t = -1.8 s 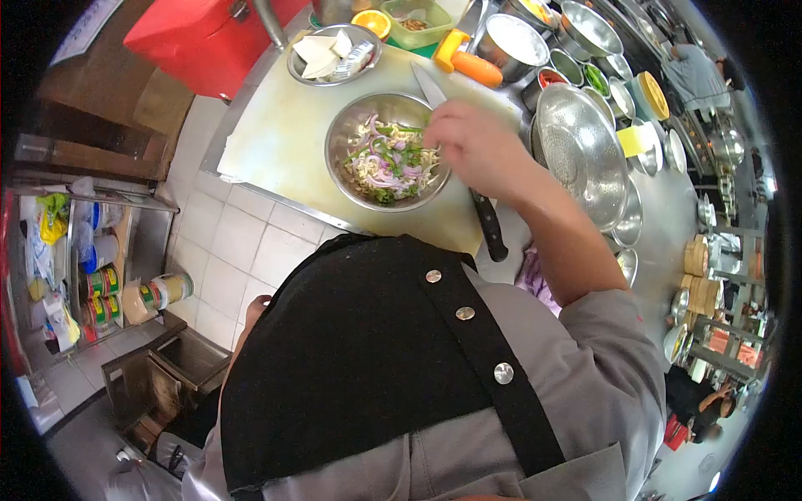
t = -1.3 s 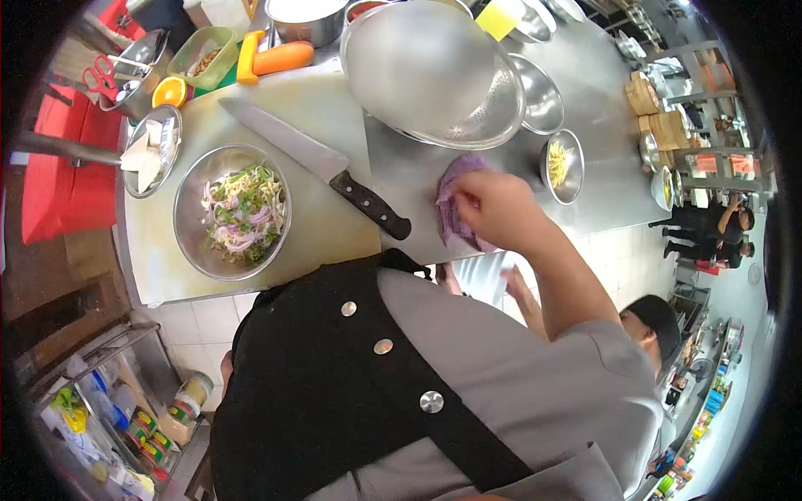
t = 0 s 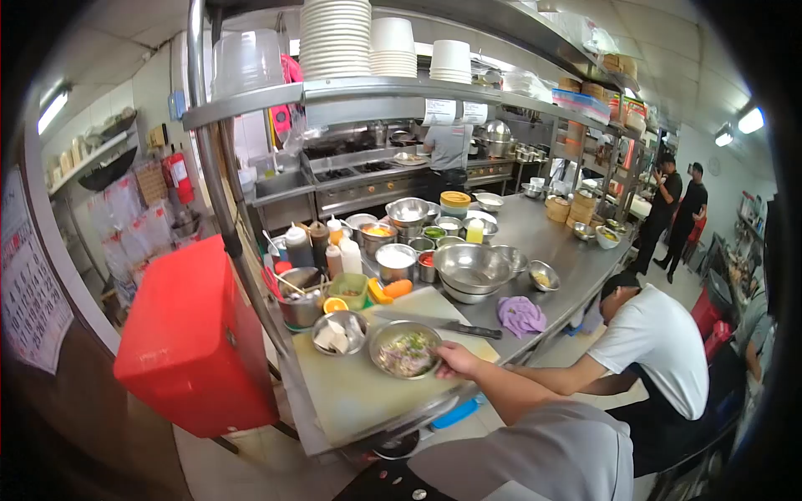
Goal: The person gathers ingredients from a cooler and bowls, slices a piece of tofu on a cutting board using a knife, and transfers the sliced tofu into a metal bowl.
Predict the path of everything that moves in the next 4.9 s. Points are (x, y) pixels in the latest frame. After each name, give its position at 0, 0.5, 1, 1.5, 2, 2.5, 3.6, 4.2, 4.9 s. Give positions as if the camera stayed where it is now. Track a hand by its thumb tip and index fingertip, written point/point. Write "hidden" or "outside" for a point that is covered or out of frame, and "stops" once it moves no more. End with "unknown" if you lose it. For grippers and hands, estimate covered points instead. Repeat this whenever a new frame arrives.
steel bowl of mixed sliced vegetables: (406, 351) (408, 354) (372, 396) (362, 406) (367, 383) (372, 367) stops
red cooler lid: (173, 311) (173, 311) (178, 322) (169, 299) (233, 281) stops
steel container of bok choy: hidden hidden hidden hidden (166, 347) (213, 363) (189, 334) (182, 317) (153, 318)
left hand: (316, 476)/(316, 477) (154, 408)/(162, 416) (125, 372)/(136, 374) (100, 322)/(109, 322) (148, 271)/(155, 258) (214, 343)/(217, 341) (185, 318)/(188, 318) (168, 306)/(171, 307) (147, 315)/(150, 321)
right hand: (431, 349)/(431, 354) (433, 358)/(436, 362) (395, 414)/(403, 409) (385, 417)/(392, 416) (386, 397)/(388, 400) (409, 400)/(409, 402) (213, 368)/(221, 371) (199, 315)/(193, 324) (234, 386)/(232, 384)

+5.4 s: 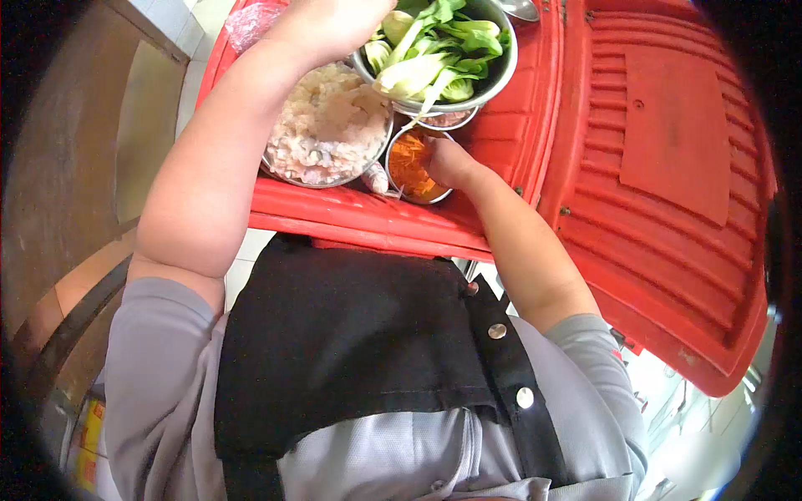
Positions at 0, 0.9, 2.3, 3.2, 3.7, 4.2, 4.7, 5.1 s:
steel bowl of mixed sliced vegetables: (573, 326) (573, 326) (573, 327) (545, 360) (552, 381) (574, 377) (616, 299) (646, 260)
steel container of bok choy: (435, 53) (435, 129) (436, 160) stops
handful of shredded carrots: (420, 163) (550, 313) (569, 323) (541, 362) (551, 384) (575, 376) (615, 299) (647, 262)
left hand: (387, 1)/(376, 14) (430, 91)/(419, 92) (539, 150)/(530, 126) (547, 393)/(562, 388) (553, 404)/(561, 400) (597, 369)/(596, 368) (591, 349)/(589, 347) (533, 376)/(529, 375)
right hand: (423, 163)/(425, 150) (555, 326)/(545, 314) (585, 345)/(587, 338) (543, 387)/(538, 383) (548, 399)/(544, 396) (568, 390)/(565, 388) (620, 326)/(616, 323) (623, 309)/(618, 306)

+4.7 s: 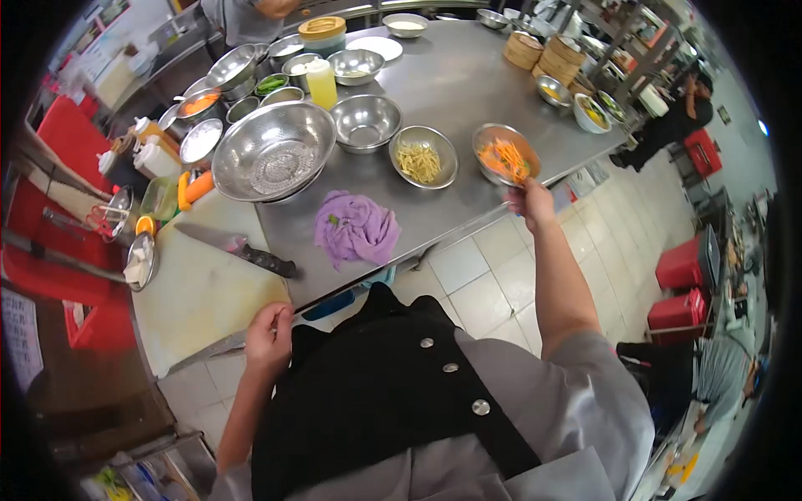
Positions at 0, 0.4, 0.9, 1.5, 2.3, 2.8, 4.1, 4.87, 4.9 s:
steel bowl of mixed sliced vegetables: (506, 157) (442, 68) (442, 68) (442, 68) hidden hidden hidden hidden hidden
handful of shredded carrots: (504, 158) (442, 67) (442, 67) (442, 67) hidden hidden hidden hidden hidden
steel bowl of ginger strips: (424, 158) (423, 158) (334, 257) (165, 317) (109, 354) (87, 367) (71, 324) (68, 342) (68, 341)
steel bowl with a piece of fish: (89, 270) (89, 270) (89, 270) (89, 270) (89, 270) (89, 270) (102, 292) (112, 285) (112, 285)
left hand: (288, 311)/(290, 311) (320, 414)/(321, 414) (341, 471)/(344, 471) (252, 491)/(257, 492) (138, 418)/(144, 419) (78, 374)/(81, 368) (60, 330)/(65, 325) (57, 346)/(61, 341) (57, 346)/(61, 341)
right hand: (523, 177)/(515, 182) (453, 156)/(451, 163) (365, 240)/(356, 240) (174, 313)/(176, 310) (107, 340)/(109, 335) (75, 336)/(80, 333) (79, 284)/(80, 281) (96, 285)/(98, 283) (95, 285)/(97, 281)

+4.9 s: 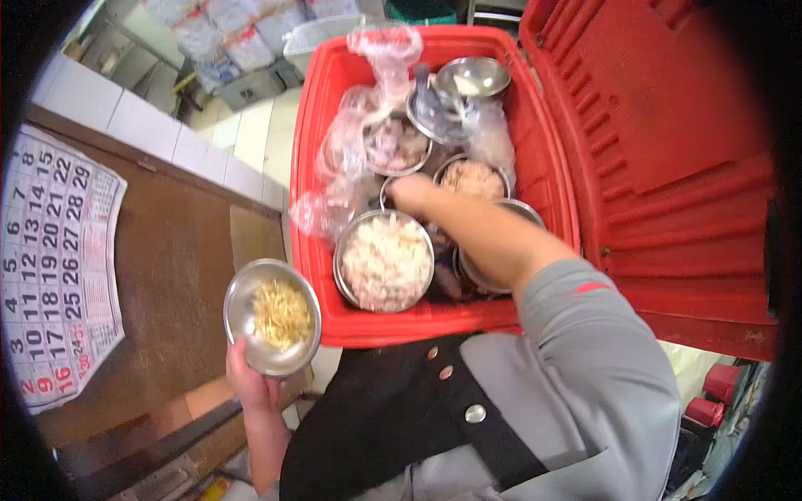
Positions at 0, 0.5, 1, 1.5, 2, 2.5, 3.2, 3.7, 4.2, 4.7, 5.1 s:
steel bowl of ginger strips: (272, 318) (283, 294) (331, 254) (346, 257) (348, 257) (319, 265) stops
handful of sliced raw meat: (405, 202) (407, 197) (339, 214) (324, 269) (319, 295) (321, 271) (324, 270) (323, 268) (322, 270) (317, 280) (322, 274)
left hand: (235, 336)/(248, 318) (242, 313)/(253, 294) (287, 263)/(295, 245) (303, 262)/(309, 240) (304, 261)/(314, 242) (275, 279)/(283, 260) stops
right hand: (395, 209)/(392, 200) (402, 193)/(401, 194) (344, 193)/(341, 189) (338, 242)/(329, 233) (352, 264)/(340, 258) (420, 205)/(417, 201) (398, 210)/(406, 206) (394, 207)/(400, 204) (416, 185)/(417, 179) (329, 243)/(327, 236) (515, 220)/(513, 210)

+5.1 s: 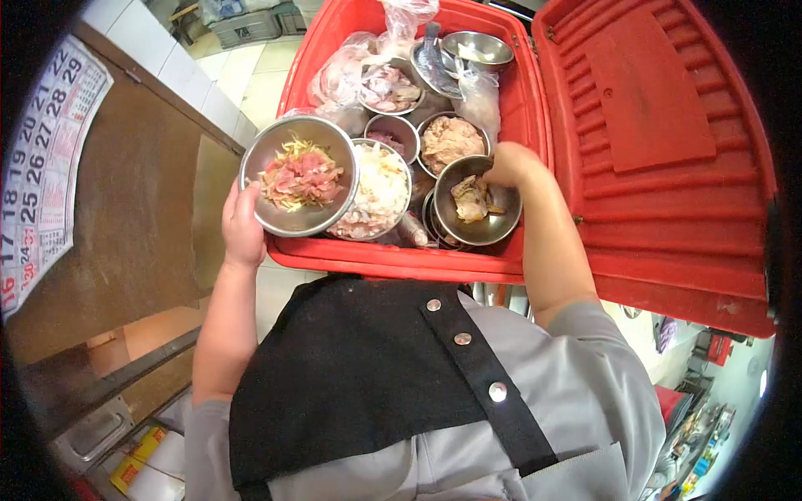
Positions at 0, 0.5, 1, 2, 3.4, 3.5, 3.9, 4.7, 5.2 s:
steel bowl of ginger strips: (299, 175) (291, 177) (308, 182) (293, 219) (301, 210) (304, 204) (302, 175) (504, 297) (576, 299)
steel bowl with a piece of fish: (477, 200) (438, 137) (425, 129) stops
handful of sliced raw meat: (301, 178) (295, 180) (310, 185) (298, 218) (307, 208) (310, 202) (307, 180) (503, 306) (573, 304)
steel bowl with a tofu wedge: (476, 51) (476, 51) (476, 51) (477, 48) (490, 40) (495, 42) (513, 158) (580, 437) (617, 419)
left hand: (251, 183)/(261, 166) (251, 185)/(263, 166) (254, 181)/(265, 165) (253, 180)/(265, 159) (251, 184)/(266, 165) (254, 184)/(268, 166) (256, 173)/(277, 162) (552, 365)/(553, 357) (621, 352)/(621, 344)
right hand: (495, 176)/(494, 169) (478, 128)/(478, 122) (461, 141)/(459, 127) (461, 54)/(473, 54) (500, 70)/(503, 64) (506, 78)/(508, 70) (530, 238)/(531, 219) (559, 465)/(567, 461) (599, 445)/(606, 440)

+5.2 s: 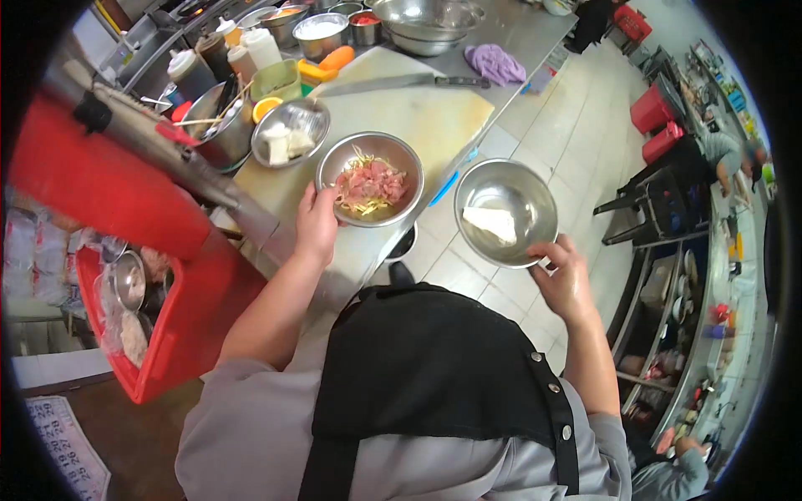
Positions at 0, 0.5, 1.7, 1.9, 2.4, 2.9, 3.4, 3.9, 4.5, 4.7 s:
steel bowl of ginger strips: (370, 179) (337, 124) (502, 34) stops
handful of sliced raw meat: (371, 185) (340, 126) (503, 37) stops
steel bowl with a tofu wedge: (506, 213) (430, 120) stops
steel colander: (402, 242) (402, 242) (402, 242) (402, 242) (402, 242) (410, 238) (481, 293) (237, 28) hidden hidden
left hand: (330, 187)/(337, 177) (304, 101)/(306, 94) (501, 148)/(470, 149) (504, 282)/(482, 282) (572, 386)/(576, 386) (559, 377)/(558, 377) (495, 373)/(472, 373) (236, 52)/(245, 65) outside/(250, 2) outside
right hand: (533, 267)/(532, 251) (487, 139)/(471, 114) (536, 46)/(527, 54) (533, 88)/(531, 97) (426, 242)/(431, 242) (425, 231)/(430, 239) (512, 217)/(503, 227) (526, 107)/(520, 113) (563, 118)/(559, 122) (556, 113)/(553, 117)

